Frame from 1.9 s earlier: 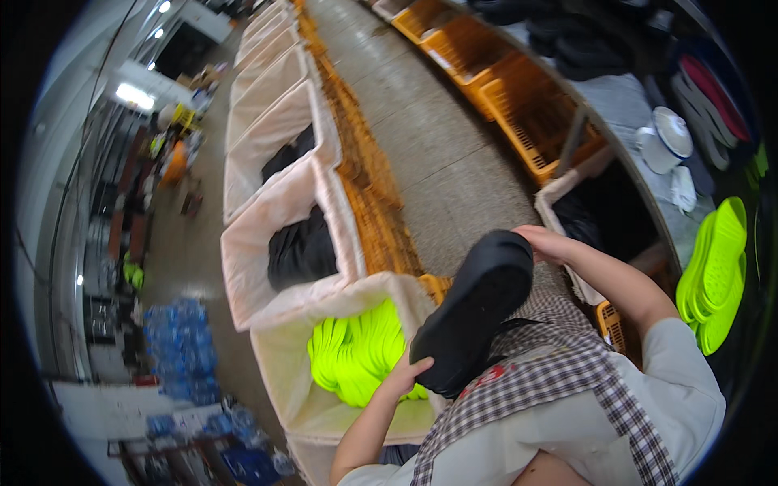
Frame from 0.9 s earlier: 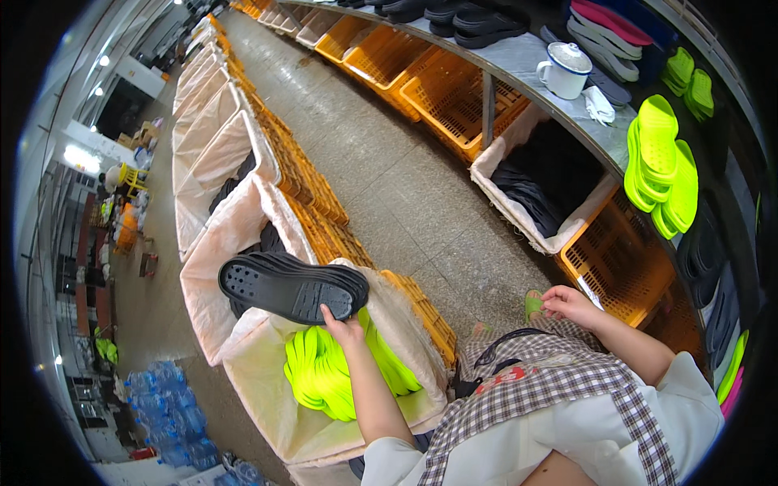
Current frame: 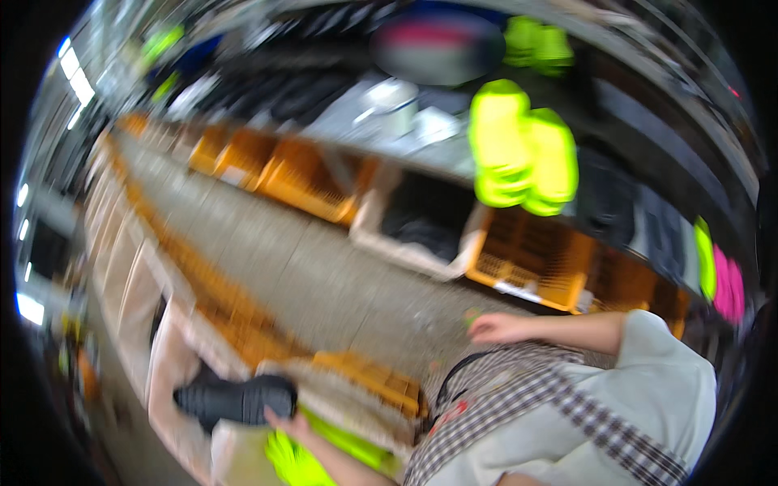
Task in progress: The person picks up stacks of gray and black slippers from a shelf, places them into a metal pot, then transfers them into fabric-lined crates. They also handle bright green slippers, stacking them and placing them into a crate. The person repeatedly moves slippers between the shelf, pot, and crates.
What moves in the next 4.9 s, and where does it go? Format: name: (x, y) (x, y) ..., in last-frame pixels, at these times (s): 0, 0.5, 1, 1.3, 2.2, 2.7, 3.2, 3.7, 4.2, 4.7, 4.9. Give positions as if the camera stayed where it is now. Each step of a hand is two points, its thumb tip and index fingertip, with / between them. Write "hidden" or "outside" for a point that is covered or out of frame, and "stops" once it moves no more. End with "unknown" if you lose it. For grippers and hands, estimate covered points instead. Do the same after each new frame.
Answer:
stack of black slipper soles: (237, 400) (255, 377) (282, 343) (330, 331) (349, 330) (351, 299) (349, 307) (325, 277) (329, 244) (337, 259) (337, 254)
stack of black slipper soles: hidden hidden hidden hidden hidden (637, 158) (628, 176) (483, 270) (403, 348) (412, 354) (412, 353)
left hand: (265, 408)/(267, 395) (273, 395)/(273, 385) (338, 391)/(337, 383) (373, 372)/(372, 367) (381, 360)/(384, 360) (369, 337)/(371, 334) (362, 348)/(367, 341) (376, 329)/(368, 315) (372, 311)/(372, 296) (363, 313)/(367, 297) (361, 314)/(367, 297)
right hand: (473, 342)/(470, 336) (594, 136)/(596, 128) (606, 106)/(604, 110) (607, 88)/(604, 91) (624, 98)/(619, 96) (680, 208)/(668, 200) (682, 264)/(670, 255) (589, 284)/(564, 249) (503, 327)/(491, 295) (505, 335)/(494, 302) (506, 335)/(494, 301)

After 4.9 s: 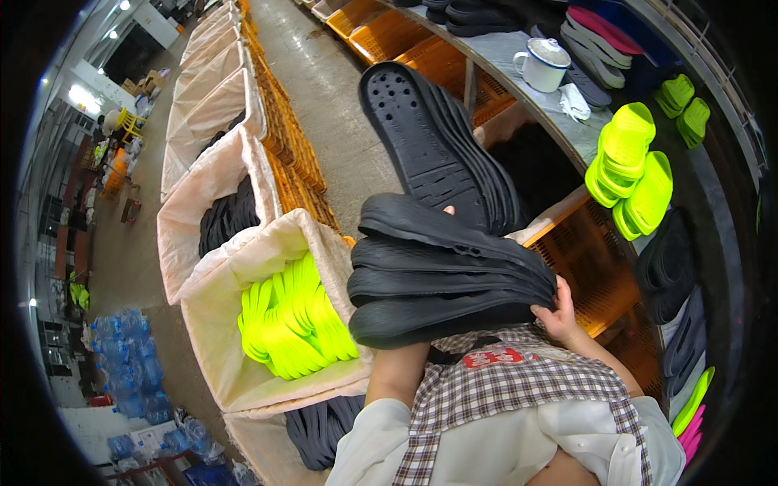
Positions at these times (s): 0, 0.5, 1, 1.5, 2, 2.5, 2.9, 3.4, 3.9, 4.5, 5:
stack of black slipper soles: (438, 148) (429, 146) (437, 166) (460, 121) (446, 119) (443, 122) (439, 126) (444, 125) (434, 128) (421, 129) (368, 130)
stack of black slipper soles: (447, 272) (454, 312) (444, 313) (454, 301) (450, 301) (451, 310) (444, 312) (416, 348) (407, 352) (415, 352) (415, 339)
small stack of black slipper soles: (666, 255) (666, 255) (666, 255) (666, 255) (649, 255) (649, 254) (693, 306) (486, 281) (451, 283) (438, 295) hidden
left hand: (427, 210)/(439, 201) (426, 203)/(442, 196) (422, 225)/(450, 222) (443, 199)/(473, 187) (434, 201)/(469, 192) (433, 204)/(479, 204) (428, 204)/(469, 196) (445, 218)/(486, 216) (416, 212)/(453, 201) (436, 210)/(472, 204) (389, 210)/(420, 187)
right hand: (533, 310)/(543, 273) (545, 287)/(531, 269) (525, 311)/(513, 290) (564, 298)/(553, 263) (683, 228)/(690, 228) (687, 228)/(692, 225) (715, 277)/(715, 253) (601, 338)/(607, 271) (563, 337)/(562, 294) (575, 298)/(561, 271) (516, 290)/(499, 248)

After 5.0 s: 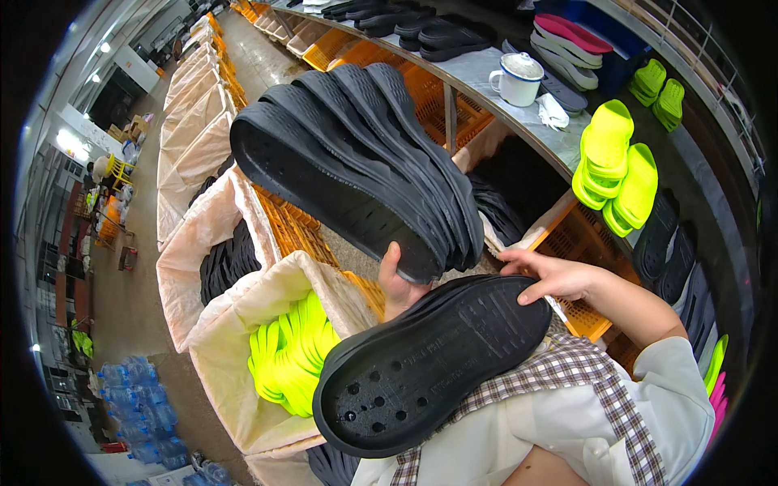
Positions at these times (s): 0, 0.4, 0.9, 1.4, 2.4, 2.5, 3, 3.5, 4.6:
stack of black slipper soles: (359, 170) (299, 188) (237, 192) (221, 144) (213, 75) (210, 76) (208, 49) (202, 48) (199, 57)
stack of black slipper soles: (428, 364) (376, 360) (331, 203) (296, 79) (256, 44) (251, 44) (251, 30) (236, 26) (193, 38)
left hand: (388, 246)/(414, 219) (335, 259)/(337, 232) (267, 219)/(273, 211) (236, 163)/(236, 163) (218, 77)/(219, 82) (216, 77)/(216, 83) (211, 51)/(210, 54) (206, 47)/(204, 51) (203, 52)/(197, 54)
right hand: (519, 305)/(497, 267) (446, 305)/(426, 288) (396, 181)/(378, 180) (322, 77)/(333, 76) (266, 39)/(272, 41) (262, 39)/(267, 41) (256, 27)/(261, 28) (242, 21)/(247, 23) (199, 32)/(200, 31)

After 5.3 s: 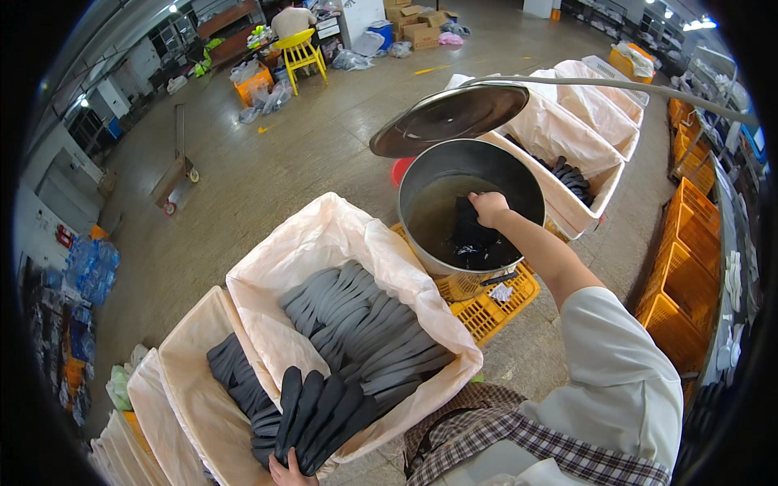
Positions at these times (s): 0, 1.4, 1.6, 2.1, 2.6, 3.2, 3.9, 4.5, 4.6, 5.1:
stack of black slipper soles: (320, 419) (360, 316) (395, 251) (461, 204) (456, 221) (452, 217) (452, 197) (337, 282) (283, 385) hidden
stack of black slipper soles: (474, 228) (548, 187) (570, 181) (626, 275) (607, 351) (594, 356) (599, 325) (609, 298) (586, 288) (281, 465)
left hand: (307, 465)/(289, 449) (301, 380)/(297, 346) (318, 307)/(330, 263) (416, 203)/(434, 177) (433, 221)/(448, 208) (429, 222)/(442, 206) (396, 208)/(417, 181) (329, 344)/(321, 329) (305, 440)/(310, 424) unknown
right hand: (482, 214)/(477, 202) (571, 192)/(566, 170) (600, 191)/(611, 172) (648, 312)/(647, 310) (623, 383)/(620, 386) (611, 387)/(608, 390) (618, 357)/(616, 358) (642, 338)/(635, 332) (636, 329)/(626, 322) (415, 481)/(396, 464)

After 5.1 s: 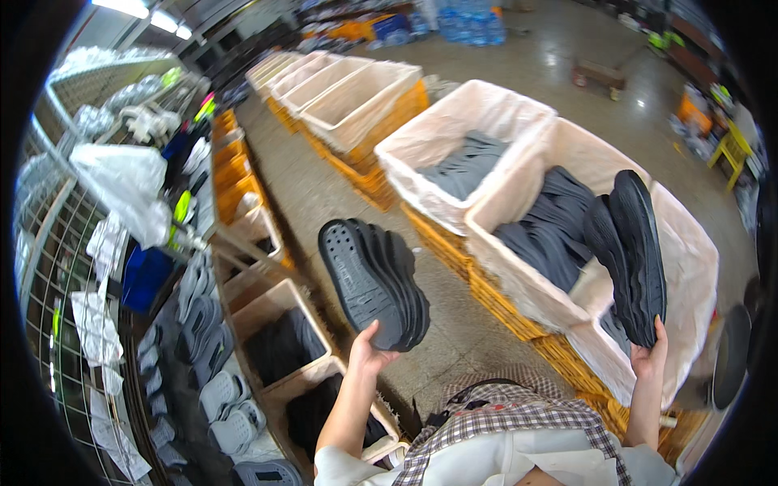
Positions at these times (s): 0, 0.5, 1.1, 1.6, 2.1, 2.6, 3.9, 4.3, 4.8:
stack of black slipper soles: (374, 283) (300, 293) (273, 210) (252, 157) (248, 137) (248, 123) (237, 137) (248, 132) (270, 120)
stack of black slipper soles: (627, 258) (429, 145) (326, 110) (290, 96) (271, 95) (267, 92) (227, 106) (226, 119) (234, 131)
left hand: (376, 319)/(386, 317) (312, 305)/(323, 306) (282, 215)/(291, 216) (255, 160)/(261, 163) (249, 137)/(256, 142) (249, 123)/(253, 127) (238, 134)/(242, 136) (251, 125)/(254, 128) (267, 112)/(272, 114)
right hand: (654, 316)/(645, 311) (483, 169)/(480, 175) (368, 118)/(370, 125) (318, 104)/(320, 109) (290, 98)/(293, 102) (282, 94)/(284, 97) (240, 116)/(243, 118) (235, 133)/(236, 134) (243, 145)/(238, 147)

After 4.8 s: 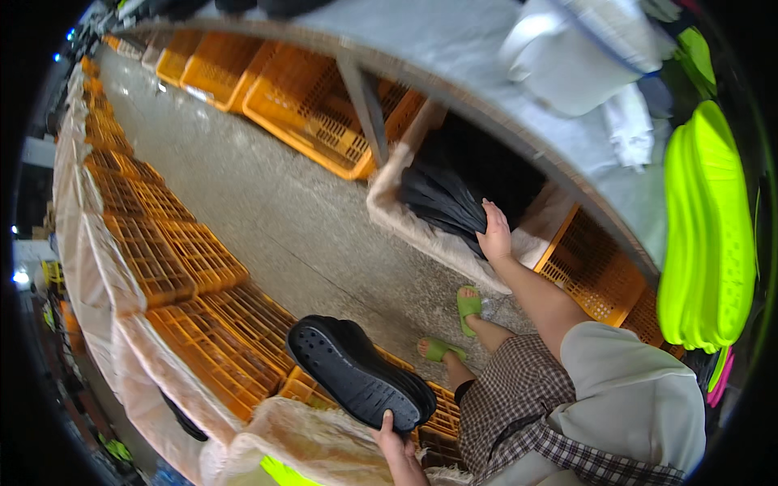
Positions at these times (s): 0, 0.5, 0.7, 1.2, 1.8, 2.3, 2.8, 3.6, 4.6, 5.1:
stack of black slipper soles: (361, 372) (399, 295) (452, 234) (488, 206) (502, 191) (522, 162) (522, 177) (513, 188) (487, 207) (485, 178)
stack of black slipper soles: (447, 204) (437, 204) (413, 202) stops
left hand: (390, 413)/(371, 405) (408, 367)/(375, 351) (408, 309)/(403, 272) (490, 186)/(505, 180) (485, 172)/(454, 151) (529, 171)/(519, 154) (501, 177)/(501, 162) (482, 190)/(489, 170) (477, 242)/(472, 208) (499, 251)/(478, 226)
right hand: (478, 231)/(488, 203) (470, 254)/(485, 213) (531, 234)/(545, 216) (500, 219)/(511, 157) (494, 181)/(497, 135) (523, 142)/(535, 110) (500, 153)/(499, 109) (516, 159)/(509, 118) (464, 186)/(476, 144) (478, 177)/(489, 142)

